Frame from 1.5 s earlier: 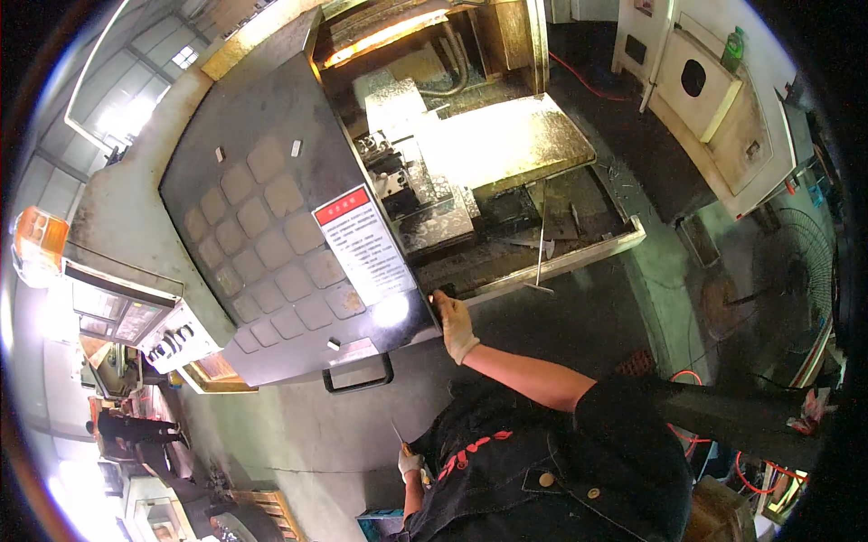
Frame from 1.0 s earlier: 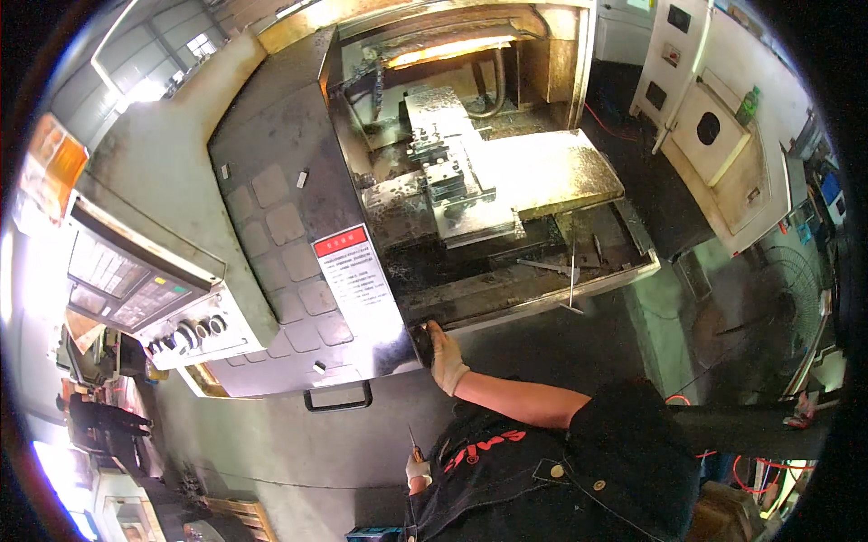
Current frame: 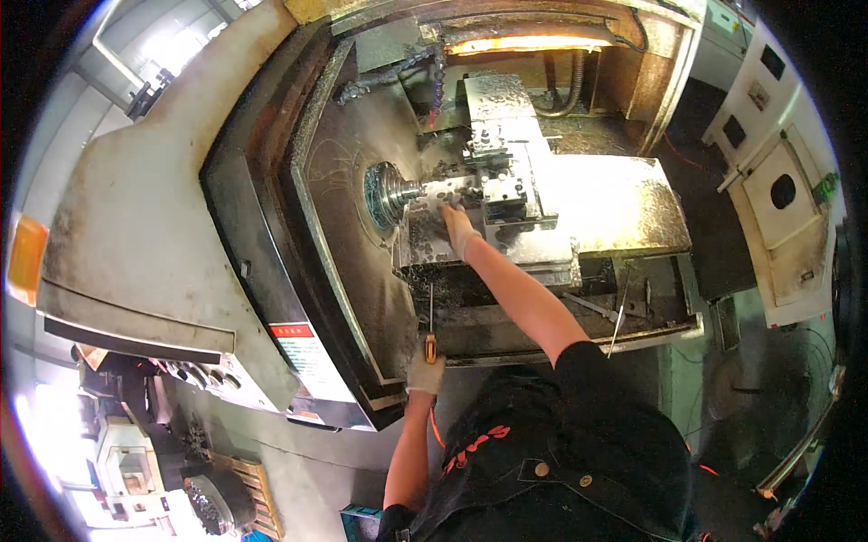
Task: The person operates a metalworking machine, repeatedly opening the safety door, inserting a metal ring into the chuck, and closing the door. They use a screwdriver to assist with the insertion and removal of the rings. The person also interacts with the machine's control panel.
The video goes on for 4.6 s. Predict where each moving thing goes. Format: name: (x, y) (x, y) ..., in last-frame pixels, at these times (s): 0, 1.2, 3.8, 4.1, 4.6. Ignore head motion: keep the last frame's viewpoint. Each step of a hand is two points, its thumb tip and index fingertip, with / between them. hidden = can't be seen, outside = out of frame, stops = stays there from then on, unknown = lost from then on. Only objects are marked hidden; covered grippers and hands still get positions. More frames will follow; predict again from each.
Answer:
orange-handled screwdriver: (431, 336) (411, 257) (414, 254) (424, 324) (349, 470)
metal ring: (445, 206) (434, 186) (427, 192) (413, 194) (398, 203)
metal ring: (415, 191) (419, 196) (436, 199) (424, 200) hidden
left hand: (441, 357)/(428, 342) (417, 277)/(409, 270) (415, 273)/(407, 265) (434, 334)/(420, 319) (364, 441)/(369, 440)
right hand: (443, 236)/(438, 214) (426, 190)/(427, 188) (421, 202)/(424, 188) (413, 207)/(415, 184) (414, 199)/(421, 181)

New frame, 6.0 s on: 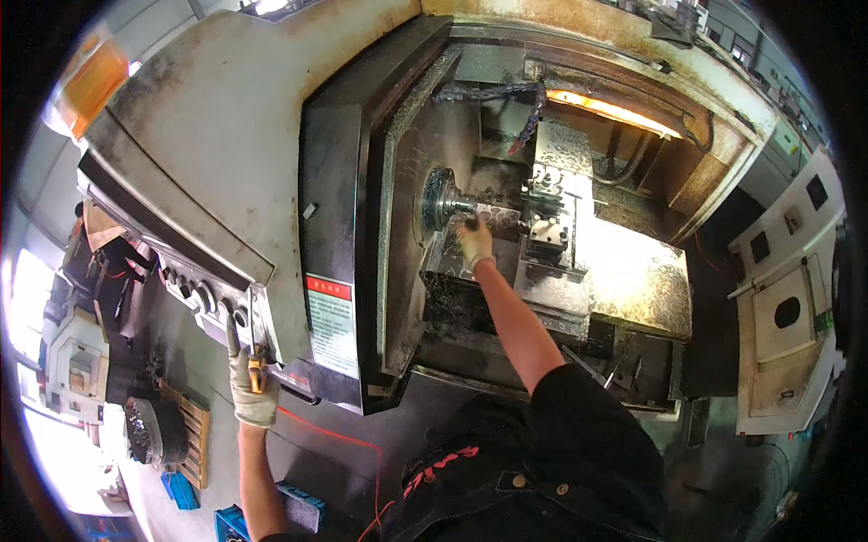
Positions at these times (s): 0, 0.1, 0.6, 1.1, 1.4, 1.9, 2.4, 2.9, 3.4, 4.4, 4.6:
orange-handled screwdriver: (254, 356) (266, 358) (284, 368) (499, 267) (525, 236) (524, 219) (528, 210) (509, 233) (333, 401) (338, 464) (383, 507)
gray sliding safety door with clean warning label: (336, 224) (336, 224) (324, 258) (334, 224) (337, 238) (335, 235) (325, 226) (324, 235) (313, 247) (360, 333) (418, 356)
metal ring: (471, 224) (440, 268) hidden hidden hidden hidden hidden hidden hidden hidden hidden
left hand: (269, 368)/(255, 342) (268, 379)/(259, 354) (284, 386)/(277, 354) (488, 299)/(483, 285) (514, 262)/(505, 258) (517, 241)/(508, 235) (516, 224)/(508, 222) (514, 252)/(509, 250) (332, 420)/(324, 396) (352, 476)/(344, 466) (390, 518)/(382, 512)
right hand: (465, 220)/(478, 209) (434, 261)/(432, 255) (370, 426)/(371, 391) (371, 391)/(363, 378) (372, 411)/(362, 391) (379, 414)/(370, 393) (381, 414)/(374, 392) (381, 416)/(378, 393) (368, 410)/(374, 387) (418, 425)/(428, 394) (465, 439)/(474, 410)

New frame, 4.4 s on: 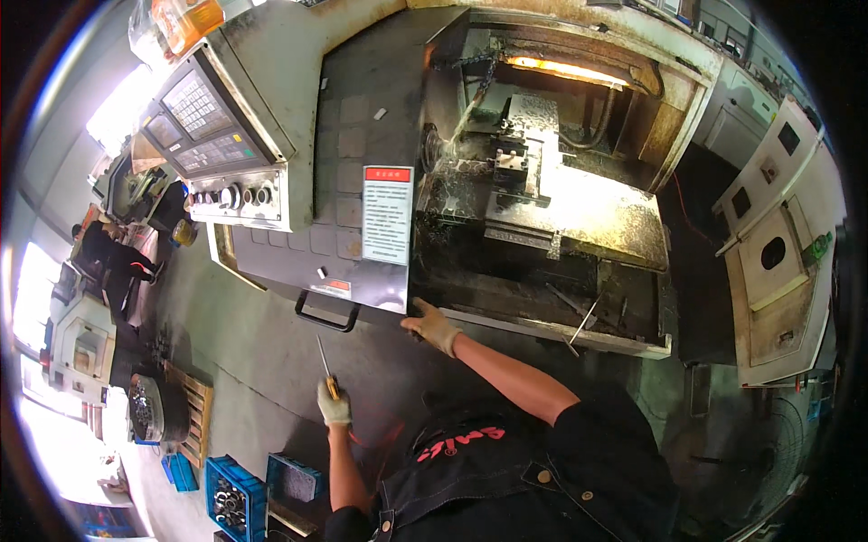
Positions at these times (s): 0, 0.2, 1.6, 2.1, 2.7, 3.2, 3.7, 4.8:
orange-handled screwdriver: (330, 378) (373, 442) (367, 504) (430, 520) (445, 504) (450, 482) (459, 498) (496, 507)
gray sliding safety door with clean warning label: (355, 183) (387, 181) hidden hidden hidden hidden hidden hidden
metal ring: hidden hidden (286, 439) (278, 539) hidden hidden hidden hidden
metal ring: hidden hidden hidden hidden (244, 491) (232, 515) outside outside
left hand: (342, 391)/(334, 380) (380, 455)/(372, 449) (377, 505)/(373, 506) (433, 516)/(441, 520) (435, 493)/(448, 494) (441, 476)/(452, 478) (456, 492)/(462, 493) (486, 499)/(492, 504)
right hand: (405, 324)/(416, 301) (448, 336)/(457, 315) (281, 440)/(281, 442) outside/(280, 540) (245, 486)/(247, 486) (224, 511)/(232, 516) outside outside

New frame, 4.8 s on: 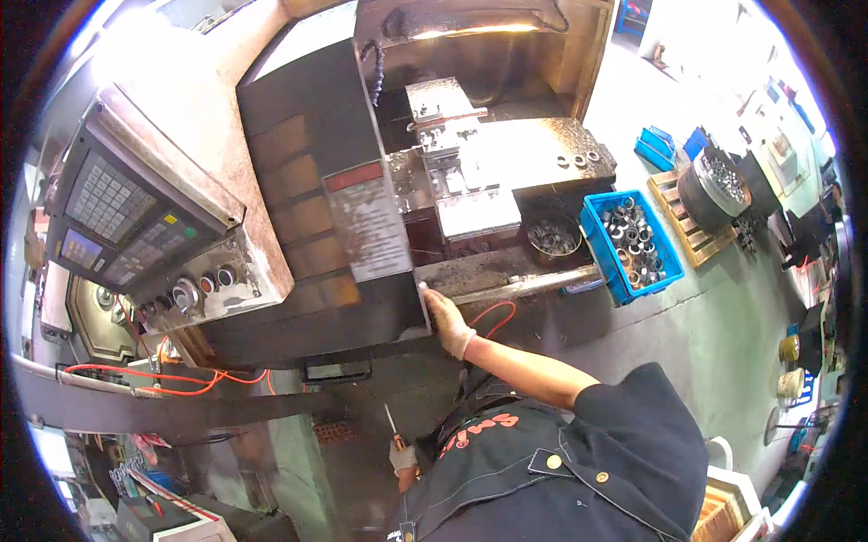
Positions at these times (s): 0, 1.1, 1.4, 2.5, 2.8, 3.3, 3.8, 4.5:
orange-handled screwdriver: (397, 436) (404, 194) (396, 187) (376, 216) (375, 212) (387, 212) (373, 204) (392, 212)
dark sliding safety door with amber-stained window grid: (319, 203) (273, 133) stops
metal ring: (423, 289) (468, 238) (460, 233) (376, 155) (376, 158) stops
metal ring: hidden (373, 149) (373, 149) (362, 165) (371, 169) (378, 174) (380, 174) (386, 171)
left hand: (410, 443)/(402, 437) (413, 203)/(401, 205) (406, 195)/(394, 197) (387, 221)/(376, 225) (394, 209)/(385, 213) (397, 217)/(387, 221) (380, 211)/(370, 214) (396, 220)/(386, 224)
right hand: (425, 291)/(412, 292) (468, 248)/(463, 252) (455, 239)/(451, 245) (365, 157)/(374, 158) (386, 150)/(382, 151) (384, 151)/(377, 158) (380, 158)/(376, 162) (381, 159)/(377, 161)

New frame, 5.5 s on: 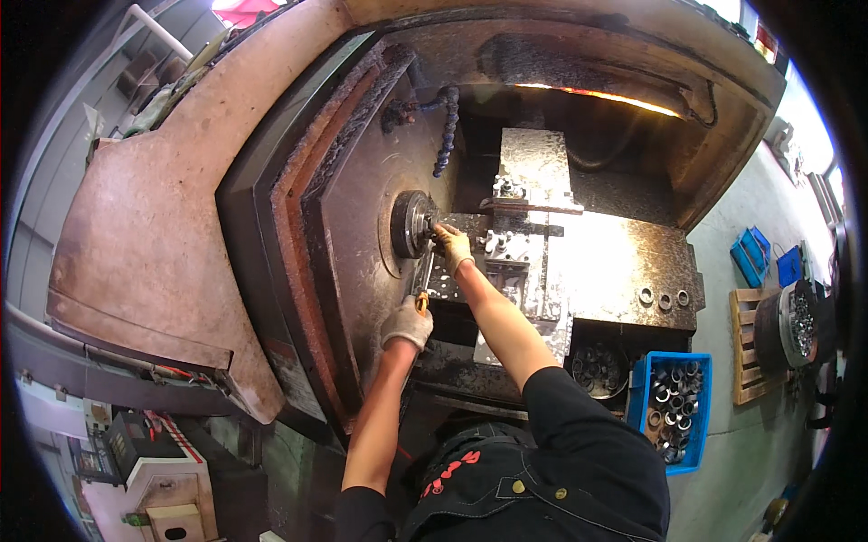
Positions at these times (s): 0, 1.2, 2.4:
orange-handled screwdriver: (423, 294) (274, 470) (236, 423)
left hand: (425, 310)/(415, 306) (287, 468)/(274, 456) (255, 432)/(235, 413)

